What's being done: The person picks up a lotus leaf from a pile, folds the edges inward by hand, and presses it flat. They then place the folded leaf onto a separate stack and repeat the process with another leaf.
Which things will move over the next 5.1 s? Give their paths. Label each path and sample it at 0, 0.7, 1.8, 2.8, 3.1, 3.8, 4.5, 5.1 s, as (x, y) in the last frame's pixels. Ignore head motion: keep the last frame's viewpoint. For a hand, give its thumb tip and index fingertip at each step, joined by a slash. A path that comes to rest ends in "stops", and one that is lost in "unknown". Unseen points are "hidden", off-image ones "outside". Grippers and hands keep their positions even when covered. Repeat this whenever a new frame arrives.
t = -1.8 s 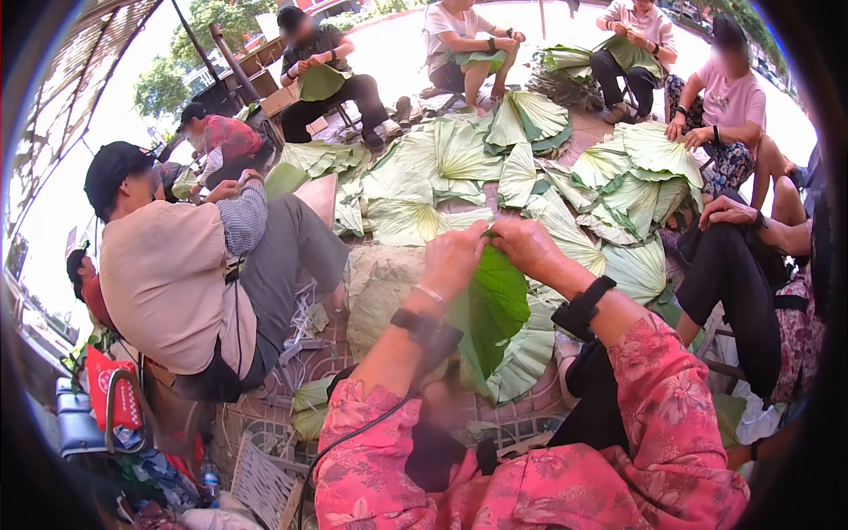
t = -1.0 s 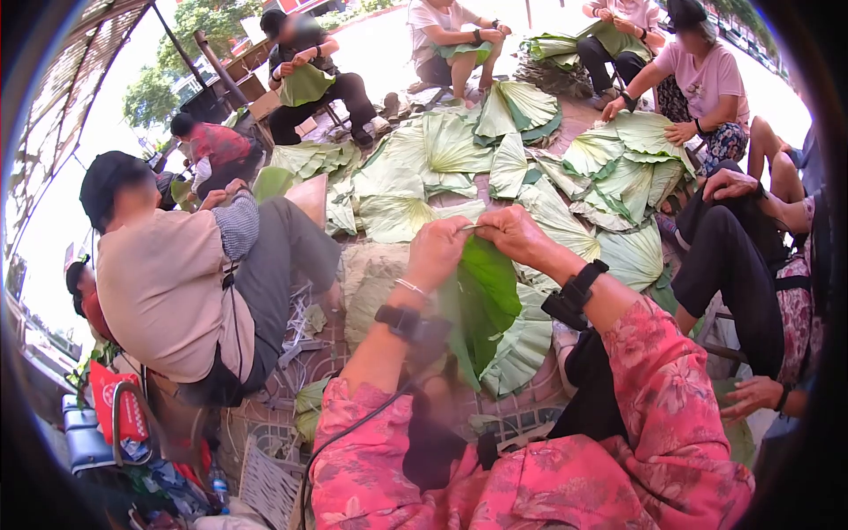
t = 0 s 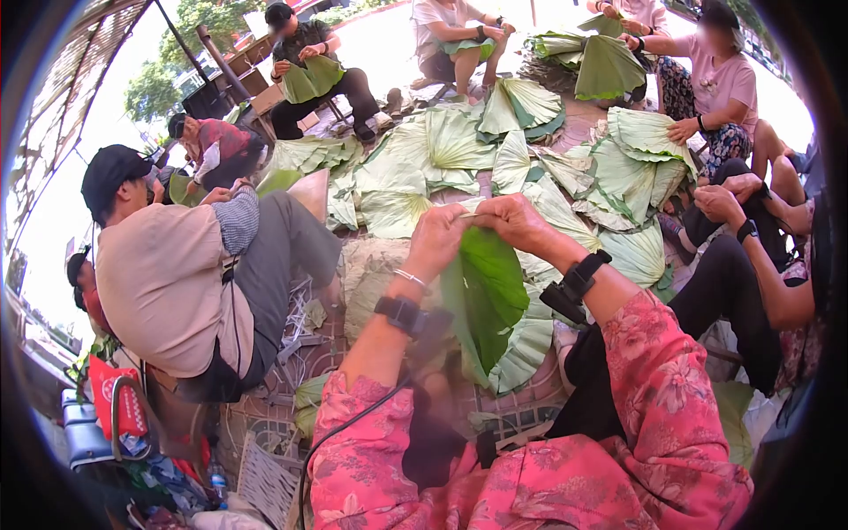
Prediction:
left hand: (470, 219)/(470, 219) (468, 215)/(465, 220) (465, 236)/(462, 227) (465, 241)/(464, 236) (475, 257)/(471, 251) (473, 246)/(469, 251) (469, 245)/(468, 244) (458, 245)/(460, 240)
right hand: (479, 222)/(482, 222) (476, 230)/(479, 227) (476, 242)/(477, 234) (488, 242)/(479, 241) (488, 244)/(480, 243) (480, 246)/(482, 244) (483, 245)/(477, 243) (482, 238)/(480, 233)

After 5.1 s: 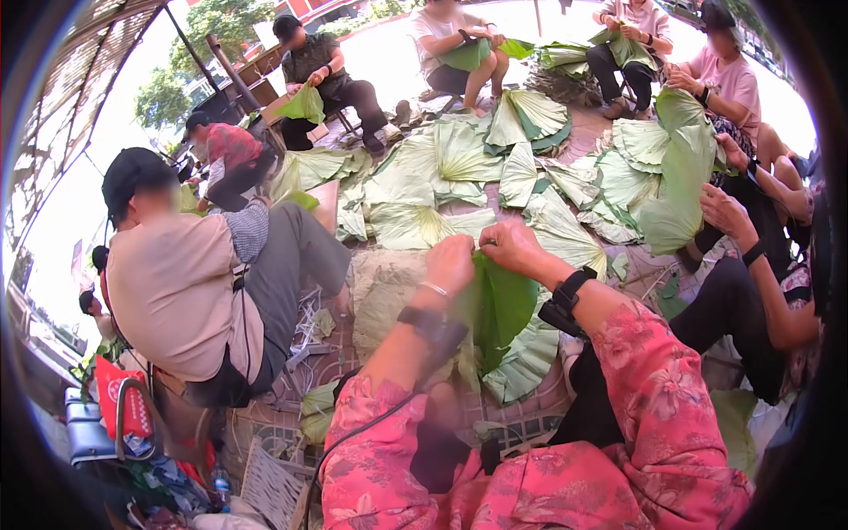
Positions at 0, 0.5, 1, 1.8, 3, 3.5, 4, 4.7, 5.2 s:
green lotus leaf: (498, 305) (498, 299) (503, 315) (504, 313) (506, 318) (510, 315) (510, 315) (512, 312) (517, 323)
left hand: (464, 256)/(467, 251) (464, 246)/(470, 242) (485, 257)/(483, 250) (481, 257)/(481, 253) (490, 253)/(485, 252) (490, 253)/(486, 248) (495, 256)/(489, 249) (488, 252)/(484, 251) (517, 288)/(500, 286)
right hand: (487, 249)/(486, 245) (496, 247)/(497, 244) (496, 249)/(495, 248) (490, 254)/(490, 253) (492, 257)/(496, 253) (496, 255)/(495, 252) (504, 253)/(499, 249) (506, 251)/(504, 248) (515, 259)/(512, 257)

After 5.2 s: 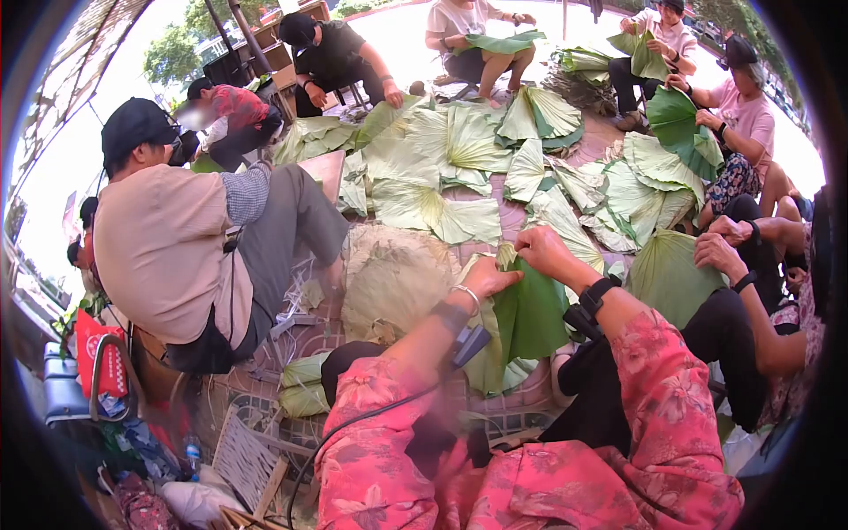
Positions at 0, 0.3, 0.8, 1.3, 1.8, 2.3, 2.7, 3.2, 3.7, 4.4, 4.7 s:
green lotus leaf: (518, 314) (519, 325) (508, 318) (512, 324) (511, 323) (522, 328) (523, 331) (525, 338) (526, 338) (524, 343) (524, 330)
left hand: (523, 278)/(504, 275) (529, 306)/(512, 290) (535, 312)/(527, 298) (529, 303)/(527, 297) (523, 299)/(518, 293) (523, 298)/(522, 294) (522, 299)/(516, 286) (517, 295)/(513, 287) (512, 295)/(510, 288) (514, 296)/(511, 290) (506, 293)/(502, 290)
right hand: (523, 249)/(521, 247) (536, 295)/(535, 289) (545, 311)/(542, 302) (544, 305)/(540, 302) (541, 307)/(536, 303) (541, 308)/(535, 304) (539, 313)/(533, 309) (536, 315)/(531, 312) (536, 314)/(530, 311) (536, 313)/(529, 309) (544, 303)/(538, 300)

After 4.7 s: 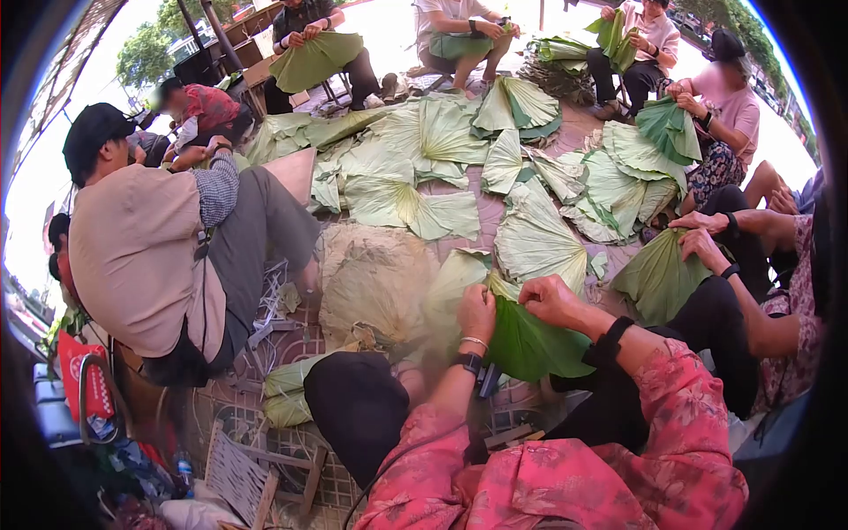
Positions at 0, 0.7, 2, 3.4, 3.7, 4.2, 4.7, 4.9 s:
green lotus leaf: (510, 330) (513, 334) (494, 309) (517, 316) (518, 318) (523, 315) stops
left hand: (489, 292)/(484, 289) (494, 289)/(489, 270) (478, 222)/(477, 212) (486, 244)/(481, 245) (487, 254)/(486, 253) (488, 255)/(486, 256) (490, 251)/(487, 252) (496, 249)/(490, 251)
right hand: (530, 303)/(523, 300) (538, 304)/(528, 294) (491, 218)/(492, 206) (497, 241)/(500, 241) (497, 251)/(500, 249) (506, 249)/(498, 247) (499, 254)/(494, 245) (500, 255)/(499, 248)

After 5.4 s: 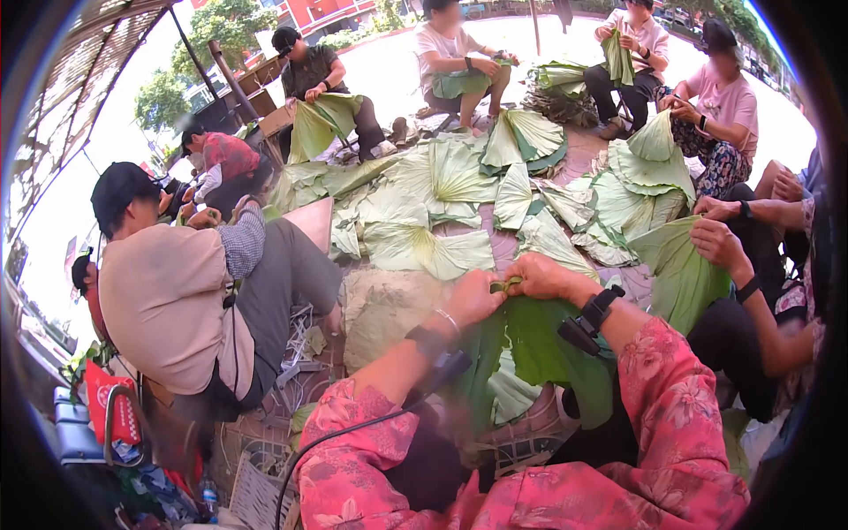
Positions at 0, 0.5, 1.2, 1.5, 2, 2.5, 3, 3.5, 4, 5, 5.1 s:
green lotus leaf: (530, 344) (553, 352) (516, 334) (517, 327) (509, 347) (630, 300) (689, 463) (699, 477) (664, 479) hidden hidden
green lotus leaf: (510, 388) (510, 388) (510, 388) (510, 388) (510, 388) (510, 388) (510, 388) (510, 388) (510, 388) (469, 347) (473, 349)
left hand: (504, 294)/(500, 284) (495, 307)/(494, 306) (506, 263)/(499, 273) (518, 277)/(516, 272) (536, 265)/(526, 251) (487, 257)/(485, 232) (497, 278)/(498, 256) (478, 340)/(474, 333) (478, 397)/(476, 392) (463, 285)/(474, 280) (466, 287)/(476, 283)
right hand: (509, 295)/(509, 284) (516, 306)/(517, 298) (512, 285)/(505, 264) (520, 270)/(512, 243) (521, 234)/(525, 250) (675, 292)/(679, 271) (726, 473)/(727, 461) unknown

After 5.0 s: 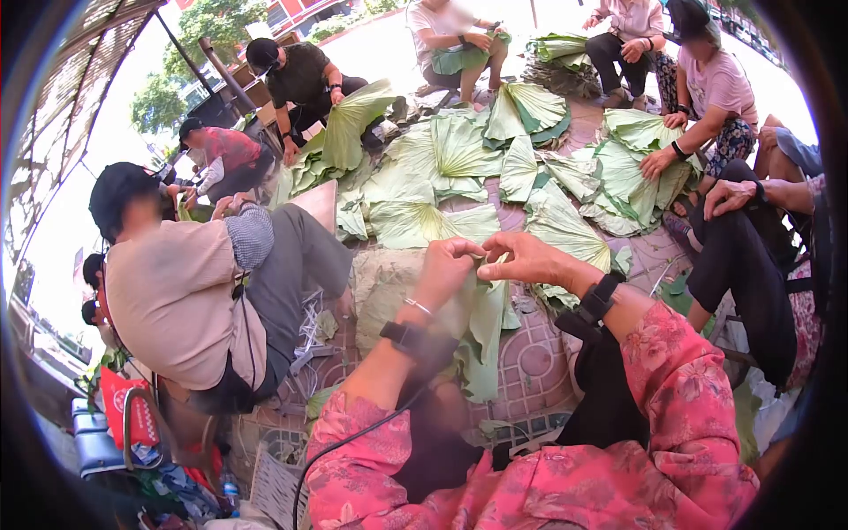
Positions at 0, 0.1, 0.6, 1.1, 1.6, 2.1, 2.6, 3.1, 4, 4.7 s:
green lotus leaf: (481, 321) (483, 325) (506, 327) (502, 329) (510, 331) (524, 346) (528, 358) (537, 362) stops
left hand: (473, 258)/(483, 252) (475, 260)/(485, 255) (487, 286)/(492, 278) (489, 280)/(501, 264) (486, 288)/(489, 283) (500, 316)/(499, 309) (491, 329)/(490, 330) (499, 335)/(500, 329) (516, 313)/(511, 311) (512, 312)/(507, 311)
right hand: (483, 271)/(488, 252) (480, 287)/(489, 252) (515, 263)/(504, 257) (503, 280)/(495, 269) (520, 289)/(515, 281) (529, 305)/(522, 297) (522, 322)/(519, 318) (533, 320)/(534, 309) (521, 306)/(520, 300) (520, 303)/(518, 302)

